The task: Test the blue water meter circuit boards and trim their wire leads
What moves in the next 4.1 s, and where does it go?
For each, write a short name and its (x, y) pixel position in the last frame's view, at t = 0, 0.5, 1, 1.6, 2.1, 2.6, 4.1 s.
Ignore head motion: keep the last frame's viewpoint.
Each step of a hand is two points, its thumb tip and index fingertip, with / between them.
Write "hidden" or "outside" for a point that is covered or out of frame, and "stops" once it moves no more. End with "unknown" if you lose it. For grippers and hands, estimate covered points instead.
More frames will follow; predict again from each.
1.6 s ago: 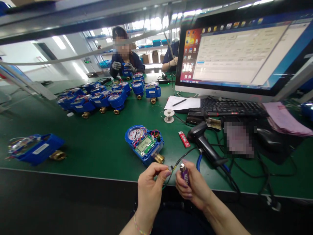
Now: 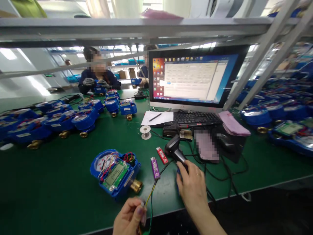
blue-handled wire cutters: (179, 172) (179, 172) (187, 185) (179, 214) (173, 215) stops
black test cable with yellow and green leads: (148, 199) hidden hidden outside stops
right hand: (180, 173)/(177, 162) (191, 161)/(186, 150) (194, 210)/(180, 176) (194, 229)/(173, 198) (189, 227)/(169, 201) (190, 220)/(169, 201) (190, 224)/(170, 202)

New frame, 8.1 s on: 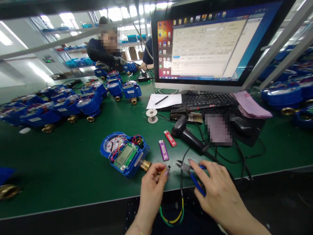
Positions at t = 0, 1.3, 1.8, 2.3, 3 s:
blue-handled wire cutters: (194, 174) (183, 155) stops
black test cable with yellow and green leads: (174, 221) hidden hidden (115, 210) (110, 186)

